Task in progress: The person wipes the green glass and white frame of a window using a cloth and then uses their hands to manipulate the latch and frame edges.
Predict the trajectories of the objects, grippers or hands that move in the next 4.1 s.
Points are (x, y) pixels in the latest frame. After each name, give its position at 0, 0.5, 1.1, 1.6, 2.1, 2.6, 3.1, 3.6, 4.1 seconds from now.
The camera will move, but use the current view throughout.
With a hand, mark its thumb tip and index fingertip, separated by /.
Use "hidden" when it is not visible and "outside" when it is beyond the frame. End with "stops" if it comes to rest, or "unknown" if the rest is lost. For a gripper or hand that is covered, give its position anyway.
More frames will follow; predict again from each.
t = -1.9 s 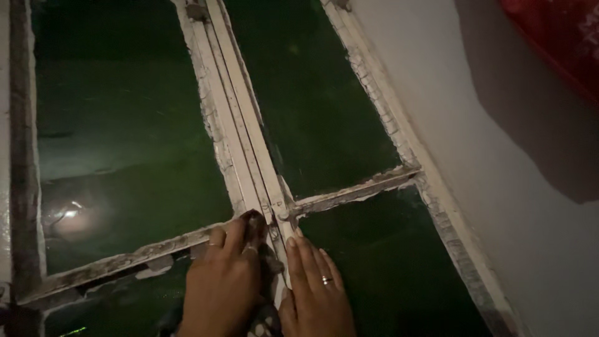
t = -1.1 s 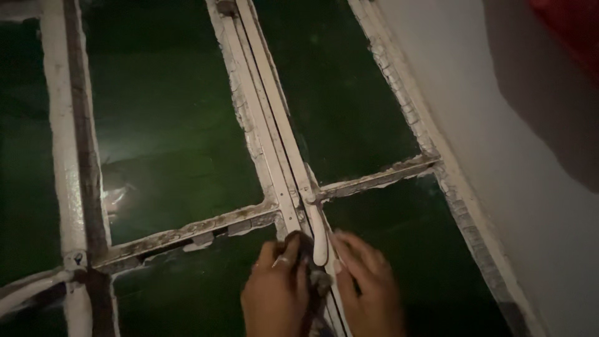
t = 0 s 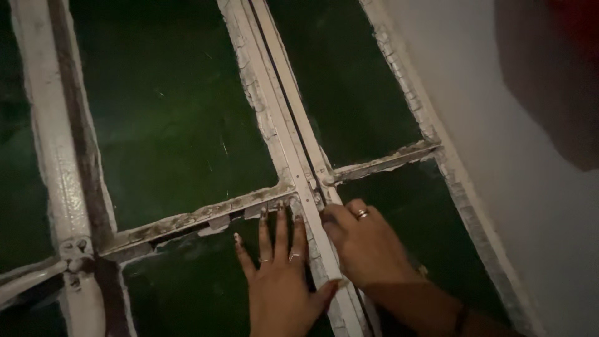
dark floral cloth: (360, 267) (372, 272) (377, 279) (390, 295) (382, 283) (392, 307) (395, 311) (377, 284) (364, 285)
left hand: (341, 276)/(295, 209) (352, 299)/(303, 226) (357, 307)/(307, 228) (355, 306)/(308, 224) (359, 303)/(308, 225) (353, 304)/(305, 229) (356, 301)/(305, 223) (355, 303)/(306, 226) (348, 299)/(306, 223)
right hand: (339, 240)/(328, 224) (334, 214)/(324, 194) (338, 218)/(331, 197) (351, 248)/(344, 229) (341, 222)/(333, 204) (348, 251)/(341, 237) (351, 252)/(345, 240) (334, 220)/(331, 207) (330, 210)/(327, 191)

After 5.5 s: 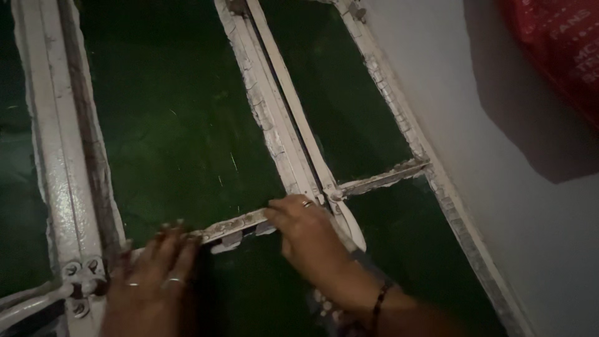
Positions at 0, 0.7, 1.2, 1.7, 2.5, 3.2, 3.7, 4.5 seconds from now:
dark floral cloth: (329, 286) (310, 285) (305, 283) (260, 290) (257, 292) (270, 300) (264, 325) (265, 321)
left hand: (185, 282)/(194, 233) (180, 288)/(175, 233) (150, 266)/(136, 223) (145, 269)/(137, 232) (167, 258)/(135, 216) (157, 254)/(139, 229) (161, 261)/(154, 218) (151, 257)/(132, 238)
right hand: (282, 225)/(261, 215) (276, 213)/(253, 205) (269, 213)/(250, 200) (197, 235)/(171, 225) (231, 206)/(194, 161) (216, 215)/(191, 219) (219, 235)/(179, 226) (228, 250)/(201, 227)

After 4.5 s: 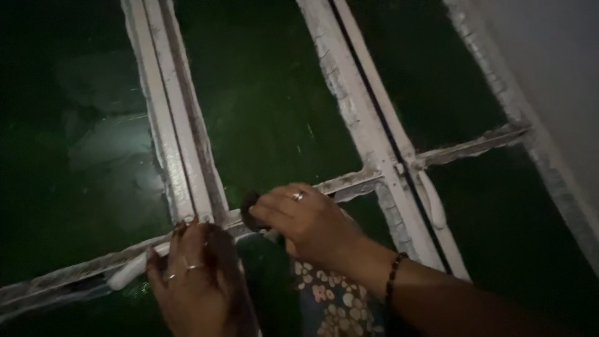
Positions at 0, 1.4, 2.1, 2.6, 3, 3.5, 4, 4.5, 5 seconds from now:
dark floral cloth: (326, 286) (361, 256) (356, 240) (303, 257) (319, 273) (319, 255) (337, 256) (331, 251) (381, 261)
left hand: (219, 236)/(204, 222) (214, 234)/(197, 205) (201, 239)/(176, 202) (200, 237)/(172, 201) (199, 241)/(173, 206) (199, 239)/(174, 206) (194, 241)/(173, 209) (191, 240)/(170, 208) (187, 241)/(161, 208)
right hand: (284, 225)/(255, 207) (318, 217)/(297, 188) (325, 250)/(303, 219) (243, 290)/(228, 259) (261, 323)/(247, 298) (267, 287)/(238, 252) (284, 285)/(254, 252) (279, 283)/(245, 249) (341, 260)/(319, 219)

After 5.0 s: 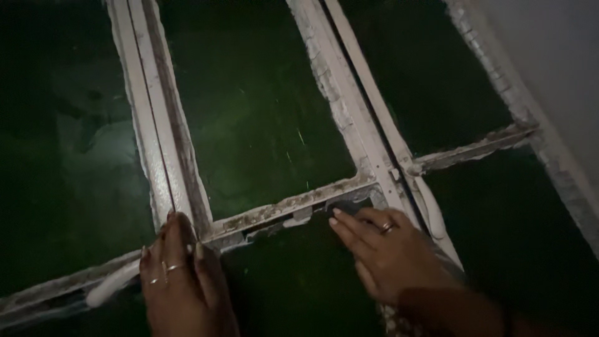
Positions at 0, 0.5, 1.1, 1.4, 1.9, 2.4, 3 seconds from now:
dark floral cloth: (398, 267) (363, 281) (340, 289) (362, 332) outside (346, 334) (413, 306)
left hand: (198, 248)/(171, 215) (197, 248)/(172, 215) (196, 247)/(180, 215) (198, 246)/(197, 234) (200, 242)/(202, 235) (196, 243)/(196, 235) (192, 247)/(189, 236)
right hand: (356, 266)/(331, 223) (303, 308)/(281, 280) (282, 318)/(253, 294) outside outside outside (367, 278)/(340, 247)

